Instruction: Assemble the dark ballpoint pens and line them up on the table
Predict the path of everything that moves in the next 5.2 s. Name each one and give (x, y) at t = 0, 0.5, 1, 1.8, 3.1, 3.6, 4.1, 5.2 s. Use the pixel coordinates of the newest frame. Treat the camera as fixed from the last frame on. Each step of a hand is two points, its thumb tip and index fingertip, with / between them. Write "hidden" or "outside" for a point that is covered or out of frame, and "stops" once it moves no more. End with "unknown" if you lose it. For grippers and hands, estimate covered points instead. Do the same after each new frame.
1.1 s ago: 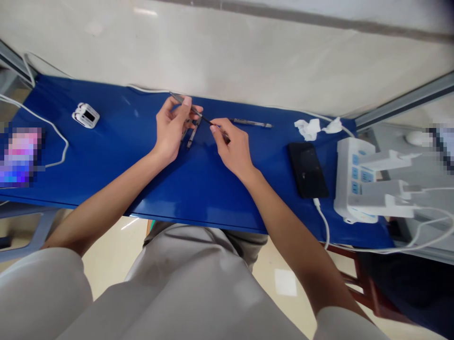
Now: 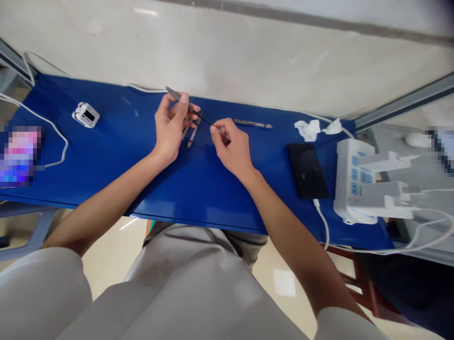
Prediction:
dark ballpoint pen: (199, 114) (209, 121) (213, 125) (211, 126) (211, 127) (211, 124) (209, 123) (223, 122)
left hand: (189, 94)/(189, 102) (212, 111)/(208, 114) (219, 121)/(213, 121) (218, 119)/(214, 120) (215, 121)/(213, 119) (213, 120)/(212, 115) (212, 116)/(210, 112) (220, 127)/(218, 123)
right hand: (212, 128)/(213, 131) (211, 129)/(214, 133) (209, 131)/(212, 130) (210, 130)/(213, 134) (209, 131)/(213, 128) (214, 127)/(213, 134) (213, 126)/(213, 134) (237, 105)/(229, 116)

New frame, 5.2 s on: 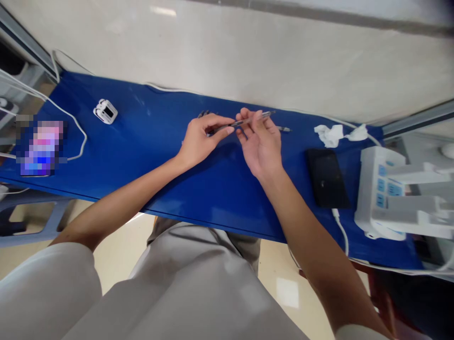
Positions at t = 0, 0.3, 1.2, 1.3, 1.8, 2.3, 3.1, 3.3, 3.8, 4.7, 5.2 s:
dark ballpoint pen: (241, 123) (242, 127) (260, 144) (260, 146) (264, 143) (261, 128) (211, 154) (211, 156) (210, 158) (201, 171) (201, 171)
dark ballpoint pen: hidden (196, 122) hidden hidden hidden hidden hidden (199, 115) (195, 116) (235, 117) (244, 132)
left hand: (238, 128)/(235, 124) (244, 135)/(239, 131) (221, 99)/(223, 116) (220, 99)/(222, 117) (223, 124)/(220, 113) (213, 119)/(218, 114) (206, 117)/(210, 110) (204, 117)/(207, 107) (210, 102)/(208, 100) (228, 111)/(226, 110) (242, 136)/(235, 141)
right hand: (258, 106)/(247, 117) (263, 106)/(247, 121) (298, 107)/(273, 137) (298, 106)/(273, 137) (321, 101)/(277, 136) (298, 96)/(259, 118) (198, 173)/(201, 159) (198, 168)/(202, 159) (199, 164)/(203, 160) (243, 114)/(231, 131) (255, 107)/(244, 127)

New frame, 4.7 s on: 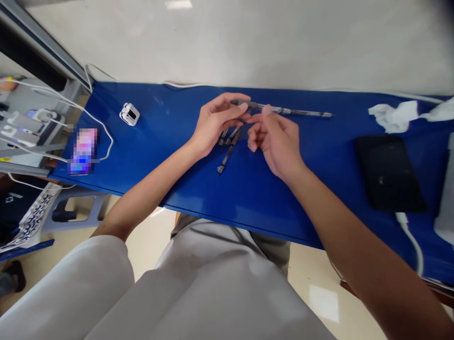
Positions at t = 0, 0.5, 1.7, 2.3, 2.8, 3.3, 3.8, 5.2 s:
dark ballpoint pen: (260, 107) (271, 122) (273, 121) (271, 119) (268, 121) (269, 115) (267, 115) (257, 114)
left hand: (251, 100)/(249, 100) (269, 128)/(260, 134) (263, 122)/(247, 141) (268, 123)/(259, 129) (268, 125)/(255, 135) (265, 110)/(253, 117) (268, 114)/(257, 110) (259, 103)/(257, 105)
right hand: (270, 101)/(255, 122) (285, 92)/(271, 118) (270, 98)/(272, 124) (273, 98)/(270, 116) (267, 104)/(273, 118) (268, 104)/(269, 118) (263, 111)/(267, 113) (263, 108)/(265, 124)

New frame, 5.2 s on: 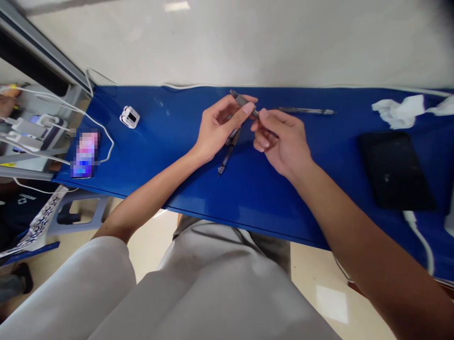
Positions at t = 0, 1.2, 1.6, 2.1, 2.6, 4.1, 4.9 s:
dark ballpoint pen: (255, 113) (254, 112) (253, 112) (251, 113) (253, 114) (249, 116) (239, 107)
left hand: (257, 103)/(256, 104) (261, 106)/(257, 103) (260, 104)/(248, 105) (260, 107)/(252, 103) (263, 108)/(252, 110) (256, 102)/(249, 105) (231, 78)/(230, 88)
right hand: (261, 107)/(264, 124) (260, 104)/(257, 123) (258, 108)/(258, 124) (252, 113)/(254, 121) (252, 117)/(256, 125) (248, 124)/(253, 123) (252, 120)/(244, 117)

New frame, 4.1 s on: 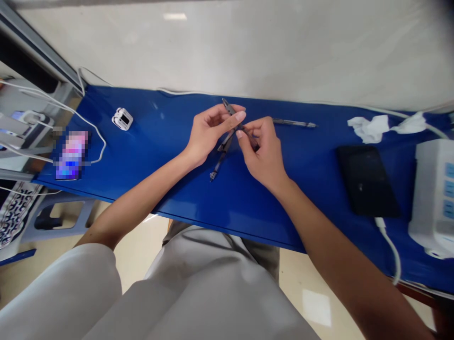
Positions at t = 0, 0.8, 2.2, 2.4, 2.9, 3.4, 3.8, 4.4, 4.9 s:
dark ballpoint pen: (239, 125) (230, 116) (241, 124) (243, 126) (244, 127) (243, 126) (243, 126) (244, 126) (242, 122)
left hand: (246, 113)/(240, 115) (223, 89)/(223, 97) (247, 112)/(239, 111) (253, 121)/(241, 116) (255, 126)/(243, 120) (251, 124)/(242, 119) (252, 122)/(243, 120) (250, 128)/(247, 122) (249, 120)/(244, 119)
right hand: (238, 132)/(243, 132) (242, 129)/(236, 126) (239, 131)/(239, 127) (239, 134)/(244, 119) (239, 133)/(241, 127) (239, 132)/(244, 123) (237, 133)/(243, 124) (238, 130)/(247, 134) (238, 131)/(247, 135)

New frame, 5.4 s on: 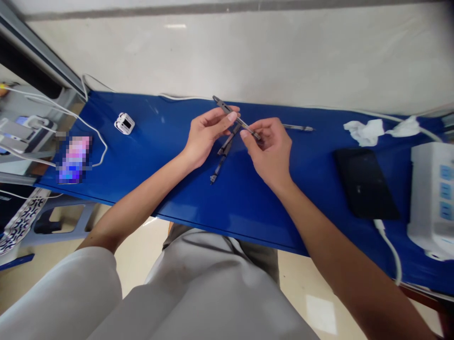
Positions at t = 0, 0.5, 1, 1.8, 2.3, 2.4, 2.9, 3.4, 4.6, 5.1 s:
dark ballpoint pen: (238, 120) (244, 120) (243, 119) (253, 121) (256, 123) (258, 127) (260, 127) (259, 133) (287, 141) (290, 131)
left hand: (239, 112)/(239, 112) (239, 112)/(239, 111) (236, 109)/(235, 114) (251, 121)/(247, 117) (251, 130)/(247, 126) (255, 134)/(249, 131) (254, 138)/(249, 134) (258, 145)/(244, 144) (233, 120)/(234, 116) (224, 140)/(235, 141)
right hand: (241, 131)/(249, 130) (253, 122)/(256, 131) (252, 124)/(259, 125) (285, 104)/(261, 130) (277, 109)/(271, 120) (278, 108)/(274, 124) (269, 114)/(270, 121) (265, 115)/(267, 125) (324, 92)/(304, 132) (285, 122)/(266, 126)

